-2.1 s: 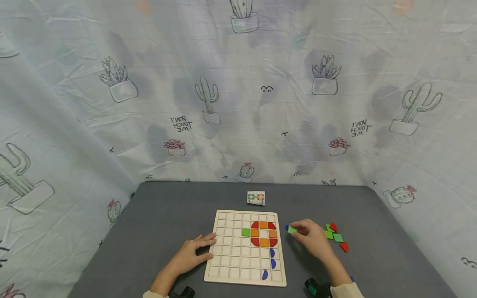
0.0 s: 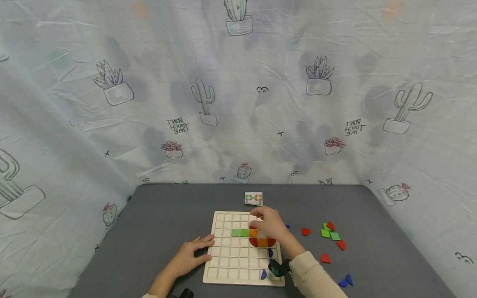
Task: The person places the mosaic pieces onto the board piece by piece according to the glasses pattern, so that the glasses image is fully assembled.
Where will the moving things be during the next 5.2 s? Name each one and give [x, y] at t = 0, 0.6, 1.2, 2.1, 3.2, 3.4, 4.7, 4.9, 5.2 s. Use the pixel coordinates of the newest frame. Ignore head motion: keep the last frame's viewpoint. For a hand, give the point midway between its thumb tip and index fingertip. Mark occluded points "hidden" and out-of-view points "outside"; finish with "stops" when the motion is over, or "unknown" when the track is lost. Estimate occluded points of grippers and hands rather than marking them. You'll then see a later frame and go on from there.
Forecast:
red quarter-circle tile: [326, 258] hidden hidden [326, 255] [326, 256] [327, 256] [262, 240] [260, 239] [257, 233]
right hand: [248, 220] [296, 235] [317, 253] [318, 259] unknown

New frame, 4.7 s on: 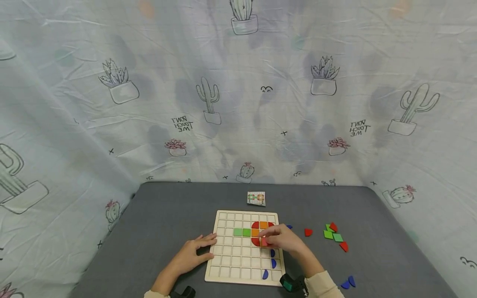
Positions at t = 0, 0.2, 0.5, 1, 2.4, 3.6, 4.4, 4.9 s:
red quarter-circle tile: [264, 241] [263, 239] [260, 234] [244, 221] [238, 224] stops
right hand: [259, 240] [258, 237] [255, 231] [240, 220] [232, 225] [306, 224] [336, 239] [336, 240]

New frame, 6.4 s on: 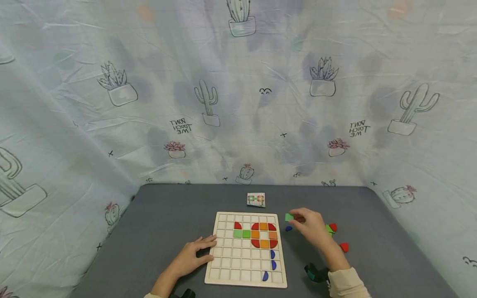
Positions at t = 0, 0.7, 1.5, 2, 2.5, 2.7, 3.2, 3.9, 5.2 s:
light green square tile: [289, 218] [239, 218] [229, 226] stops
right hand: [288, 220] [236, 220] [226, 228] [224, 228] [242, 215] [257, 216] [297, 228] [306, 234] [308, 235]

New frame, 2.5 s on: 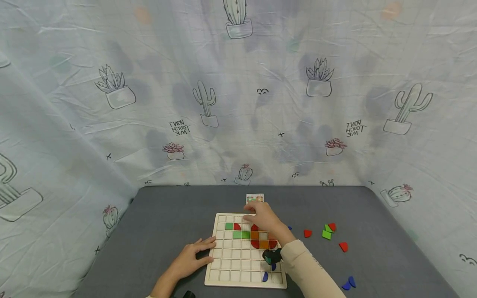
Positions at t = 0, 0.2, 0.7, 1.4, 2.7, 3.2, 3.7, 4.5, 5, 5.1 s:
red quarter-circle tile: [308, 233] [308, 233] [308, 232] [307, 231] [306, 232] [279, 225] [262, 225] [242, 224] [228, 225] [226, 225]
right hand: [241, 215] [256, 216] [296, 227] [304, 233] [307, 234] [277, 226] [259, 224] [238, 224] [225, 224] [223, 224]

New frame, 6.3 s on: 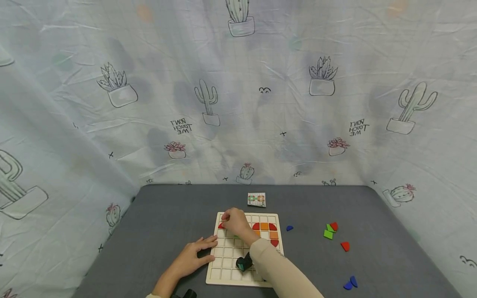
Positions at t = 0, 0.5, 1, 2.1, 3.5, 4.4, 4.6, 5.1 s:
bright green square tile: [328, 234] [328, 234] [328, 234] [328, 235] [300, 231] [230, 224] [224, 226] [221, 233]
right hand: [219, 224] [235, 213] [275, 216] [330, 236] [297, 234] [225, 228] [220, 229] [218, 235]

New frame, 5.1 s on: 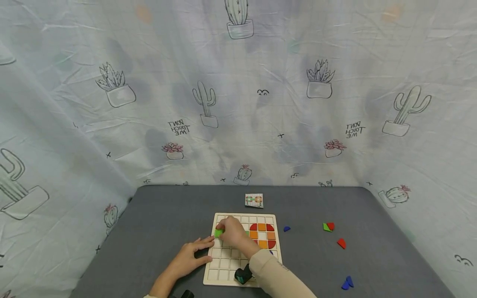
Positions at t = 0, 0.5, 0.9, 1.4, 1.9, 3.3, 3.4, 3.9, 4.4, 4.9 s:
red quarter-circle tile: [341, 243] [341, 243] [341, 243] [341, 243] hidden hidden hidden [325, 233] [288, 233] [245, 238]
right hand: [215, 236] [214, 233] [229, 220] [281, 223] [325, 231] [341, 244] [342, 242] [326, 233] [288, 233] [244, 238]

